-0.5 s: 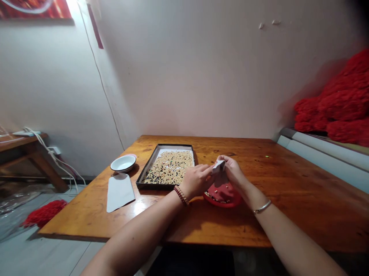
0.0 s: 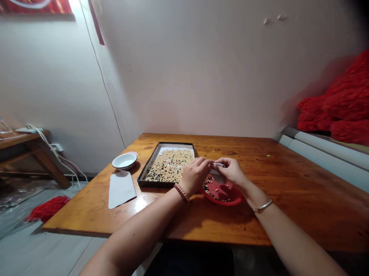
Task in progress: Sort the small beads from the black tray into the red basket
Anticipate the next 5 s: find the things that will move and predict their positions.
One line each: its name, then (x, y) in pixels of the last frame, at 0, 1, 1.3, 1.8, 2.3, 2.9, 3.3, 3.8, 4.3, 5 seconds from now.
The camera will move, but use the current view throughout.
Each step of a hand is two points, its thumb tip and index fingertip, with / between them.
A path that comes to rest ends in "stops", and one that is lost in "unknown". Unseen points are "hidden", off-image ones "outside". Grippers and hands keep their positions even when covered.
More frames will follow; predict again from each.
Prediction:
left hand: (211, 166)/(212, 163) (215, 168)/(212, 167) (212, 164)/(213, 163) (214, 168)/(212, 167) (211, 167)/(208, 167) (210, 163)/(206, 170) (208, 161)/(207, 161) (212, 166)/(213, 164) (212, 166)/(209, 165) (209, 165)/(212, 163)
right hand: (211, 166)/(212, 165) (213, 169)/(212, 159) (211, 165)/(214, 157) (214, 167)/(212, 158) (212, 170)/(213, 167) (212, 170)/(210, 169) (215, 167)/(215, 167) (218, 170)/(219, 172) (213, 170)/(213, 171) (214, 165)/(216, 167)

